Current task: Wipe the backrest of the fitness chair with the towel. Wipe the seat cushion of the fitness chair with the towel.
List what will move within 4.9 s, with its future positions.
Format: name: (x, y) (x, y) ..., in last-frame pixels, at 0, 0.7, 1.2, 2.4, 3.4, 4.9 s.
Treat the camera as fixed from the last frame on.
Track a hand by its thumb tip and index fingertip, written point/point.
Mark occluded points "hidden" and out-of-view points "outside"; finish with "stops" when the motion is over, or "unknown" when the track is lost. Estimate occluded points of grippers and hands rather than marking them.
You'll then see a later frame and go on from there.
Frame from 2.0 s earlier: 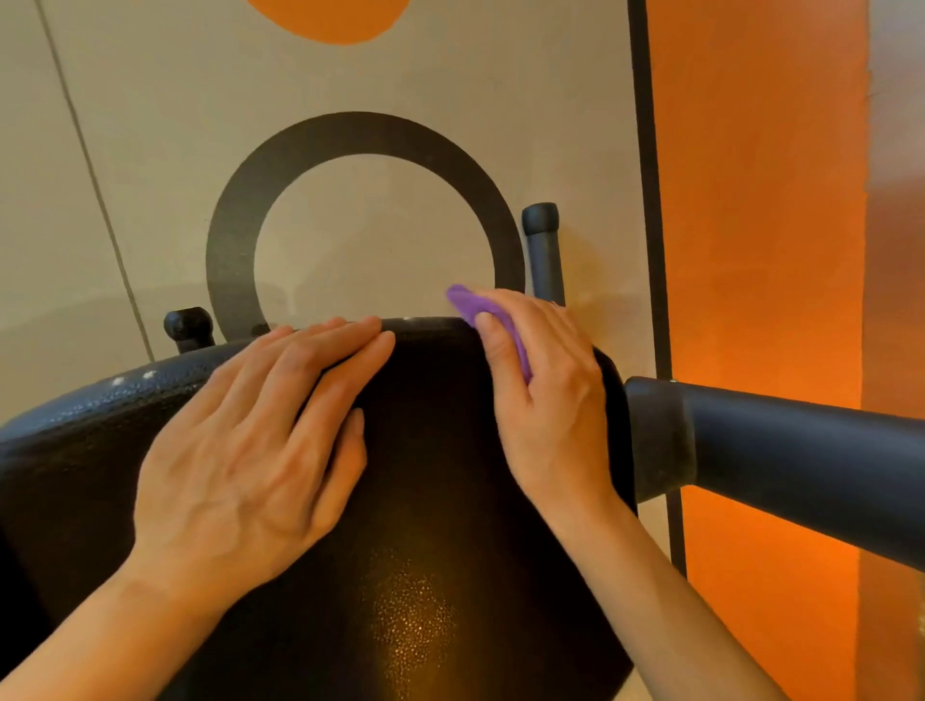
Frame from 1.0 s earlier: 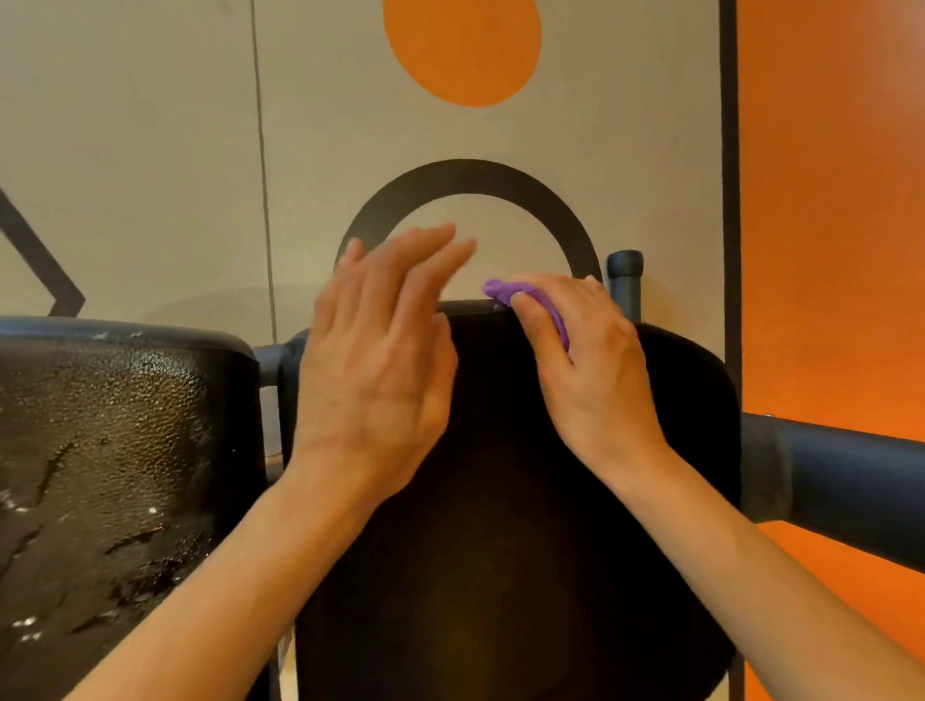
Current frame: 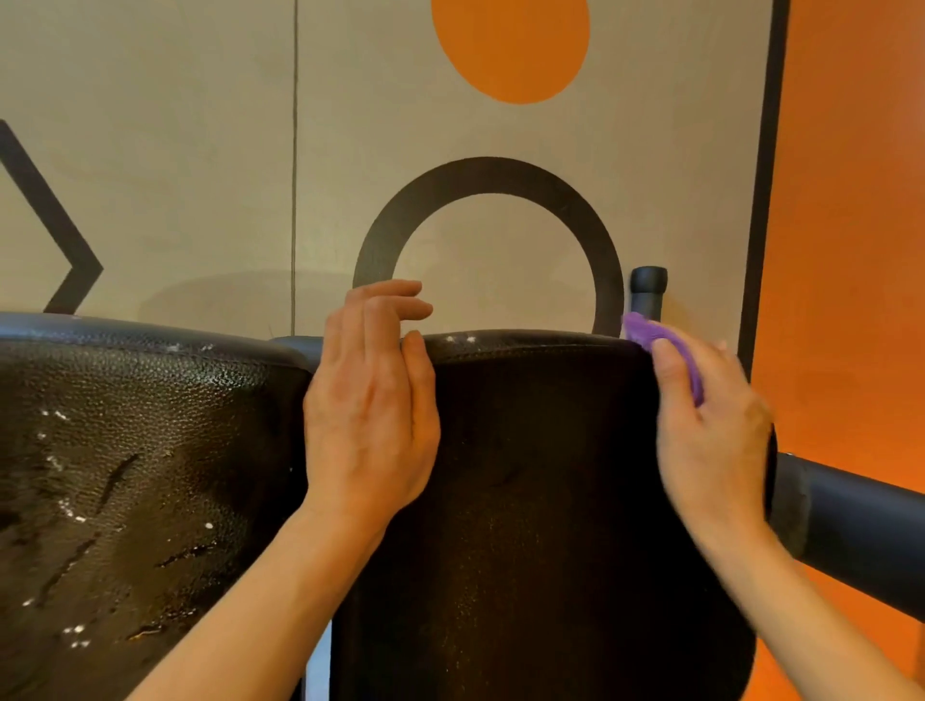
purple towel: (663, 340) (604, 333) (449, 332) (363, 387) (352, 501) (250, 612)
left hand: (407, 326)/(418, 305) (298, 395)/(278, 320) (293, 393)/(285, 329) (296, 390)/(290, 325) (189, 599)/(190, 502) (153, 568)/(152, 456)
right hand: (671, 339)/(645, 316) (602, 333)/(579, 304) (438, 316)/(420, 321) (335, 398)/(331, 352) (332, 578)/(324, 543) (236, 648)/(290, 579)

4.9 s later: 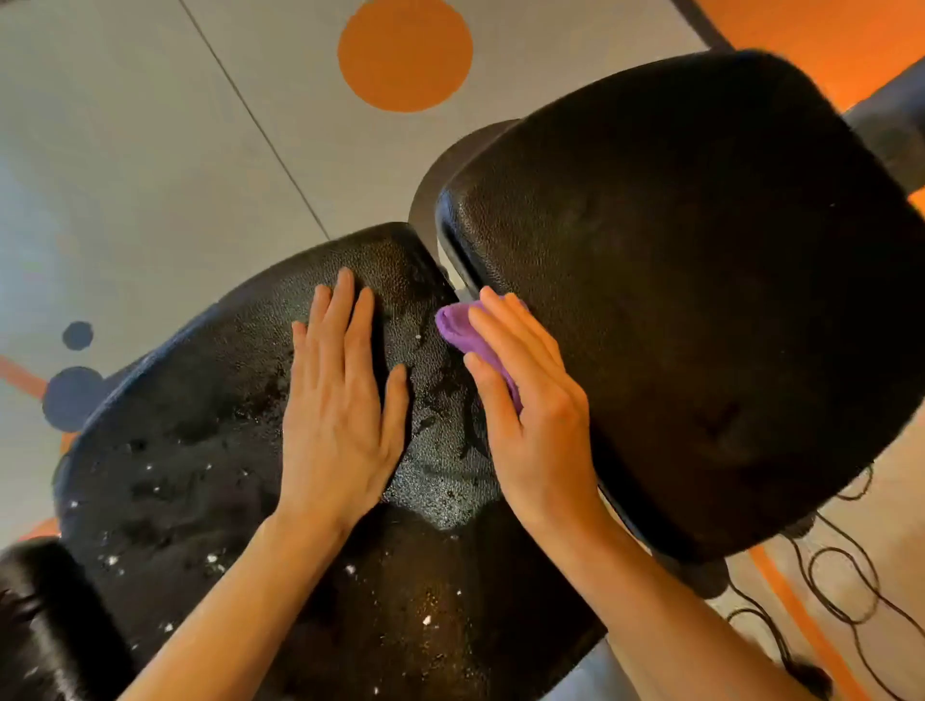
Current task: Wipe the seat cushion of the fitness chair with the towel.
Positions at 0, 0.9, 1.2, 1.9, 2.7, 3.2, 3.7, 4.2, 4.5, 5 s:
purple towel: (470, 335) (405, 249) (457, 316) (463, 324) (556, 480) (603, 547) (589, 555) (450, 619) (540, 520) (467, 568)
left hand: (401, 359)/(361, 285) (382, 348)/(335, 276) (383, 344)/(337, 272) (378, 350)/(333, 277) (378, 346)/(335, 278) (336, 512)/(316, 423) (327, 523)/(304, 440) (323, 523)/(305, 446) stops
right hand: (476, 357)/(481, 306) (403, 288)/(425, 232) (437, 349)/(469, 289) (452, 356)/(475, 314) (550, 523)/(574, 463) (606, 571)/(618, 520) (557, 585)/(592, 528) (412, 658)/(456, 598) (491, 548)/(547, 494) (400, 607)/(463, 538)

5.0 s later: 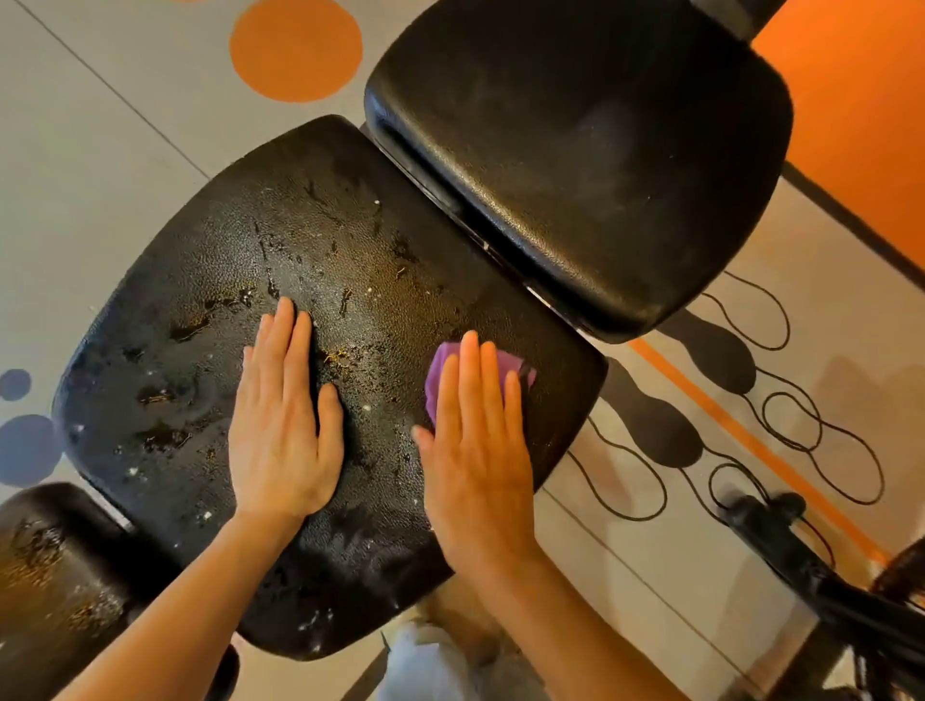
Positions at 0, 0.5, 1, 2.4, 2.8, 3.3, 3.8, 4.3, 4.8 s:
purple towel: (470, 379) (438, 391) (455, 274) (324, 339) (316, 347) (413, 213) (357, 235) (362, 284) (295, 222)
left hand: (327, 377)/(299, 310) (324, 378)/(294, 313) (327, 379)/(294, 313) (214, 428)/(156, 370) (214, 428)/(158, 368) (209, 426)/(155, 369) (210, 426)/(156, 368) (211, 426)/(165, 369) (210, 423)/(165, 367)
right hand: (420, 428)/(460, 356) (410, 437)/(426, 367) (435, 289)/(464, 245) (308, 379)/(315, 311) (289, 392)/(314, 323) (387, 230)/(431, 186) (333, 271)/(349, 206) (352, 330)/(339, 268) (283, 262)/(272, 199)

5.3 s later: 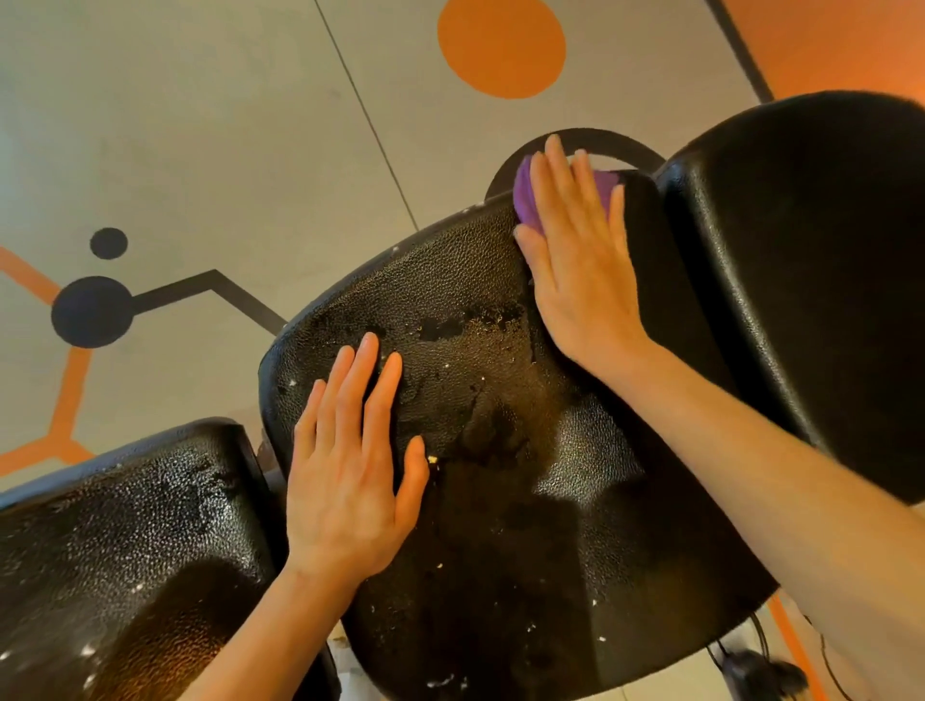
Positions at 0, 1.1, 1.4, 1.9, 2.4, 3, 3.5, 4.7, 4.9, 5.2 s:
purple towel: (556, 195) (541, 205) (520, 393) (518, 439) (467, 362) (579, 390) (607, 515) (585, 593) (585, 585) (465, 639)
left hand: (415, 434)/(389, 354) (417, 430)/(388, 350) (413, 432)/(385, 352) (411, 429)/(381, 351) (416, 431)/(386, 353) (399, 488)/(365, 417) (401, 486)/(366, 416) (423, 529)/(385, 457) stops
right hand: (528, 225)/(547, 157) (515, 243)/(523, 171) (501, 439)/(491, 367) (507, 489)/(489, 416) (452, 408)/(439, 338) (554, 434)/(566, 364) (578, 558)/(586, 482) (538, 614)/(595, 555) (571, 623)/(569, 549) (416, 691)/(437, 605)

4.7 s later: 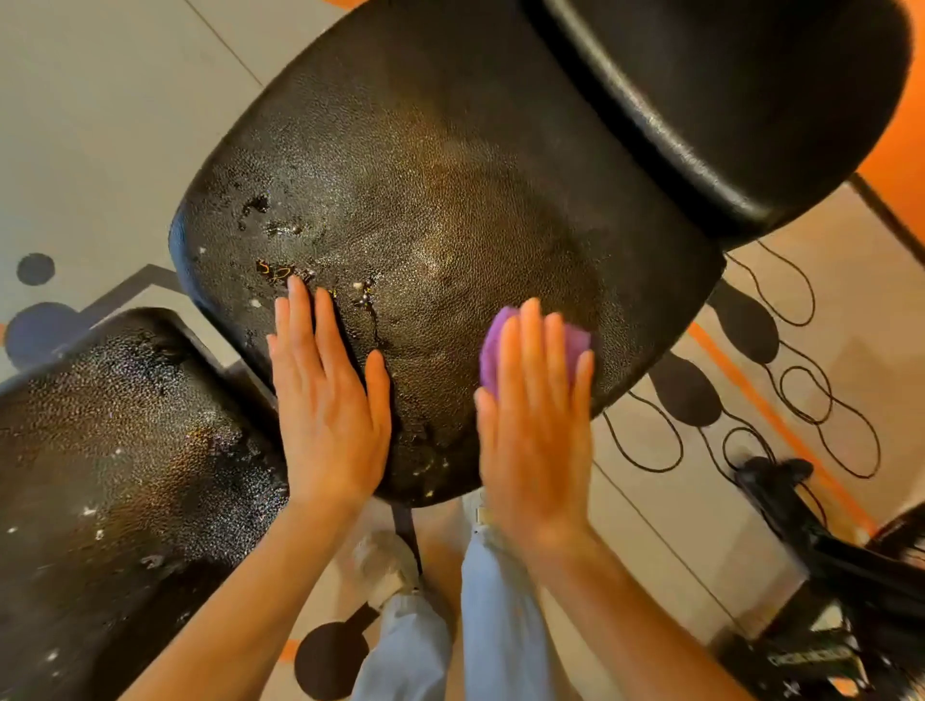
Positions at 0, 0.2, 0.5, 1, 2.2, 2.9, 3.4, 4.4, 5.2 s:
purple towel: (526, 351) (530, 353) (437, 429) (498, 391) (304, 354) (331, 330) (323, 229) (200, 259) (297, 365)
left hand: (370, 347)/(313, 293) (370, 347)/(314, 291) (370, 346)/(316, 291) (242, 399)/(177, 338) (240, 404)/(172, 344) (238, 403)/(168, 341) (240, 402)/(169, 340) (242, 404)/(175, 341) (228, 456)/(149, 395)
right hand: (491, 383)/(526, 317) (524, 386)/(510, 332) (405, 481)/(402, 407) (483, 436)/(475, 369) (319, 405)/(278, 348) (315, 372)/(298, 304) (310, 270)/(303, 199) (203, 303)/(166, 237) (308, 421)/(269, 389)

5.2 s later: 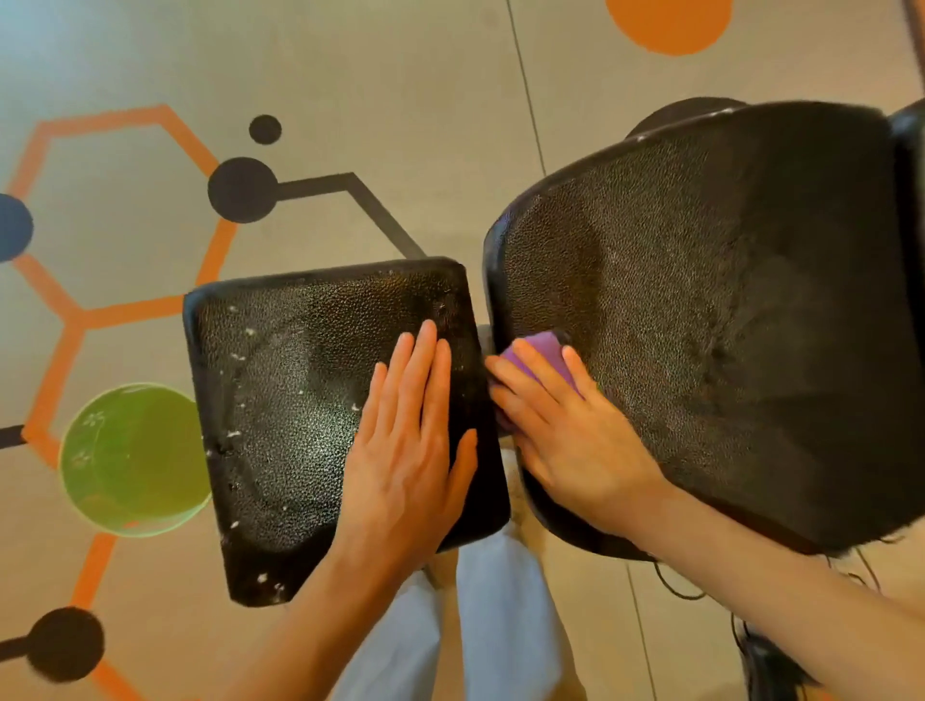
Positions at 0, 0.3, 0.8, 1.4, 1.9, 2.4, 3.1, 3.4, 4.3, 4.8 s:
purple towel: (532, 370) (514, 291) (530, 358) (518, 224) (630, 159) (903, 87) (868, 81) (812, 90) (836, 86) (715, 101)
left hand: (464, 423)/(434, 340) (462, 425)/(431, 346) (459, 427)/(430, 347) (462, 434)/(433, 349) (568, 273)/(530, 191) (680, 115)/(622, 62) (645, 102)/(605, 106) (643, 104)/(604, 115) (633, 117)/(620, 140) (639, 116)/(629, 135)
right hand: (519, 421)/(494, 374) (501, 345)/(489, 306) (515, 409)/(501, 360) (495, 261)/(485, 228) (622, 192)/(604, 153) (904, 93)/(894, 58) (883, 71)/(835, 92) (825, 84)/(780, 99) (860, 60)/(810, 101) (725, 86)/(697, 110)

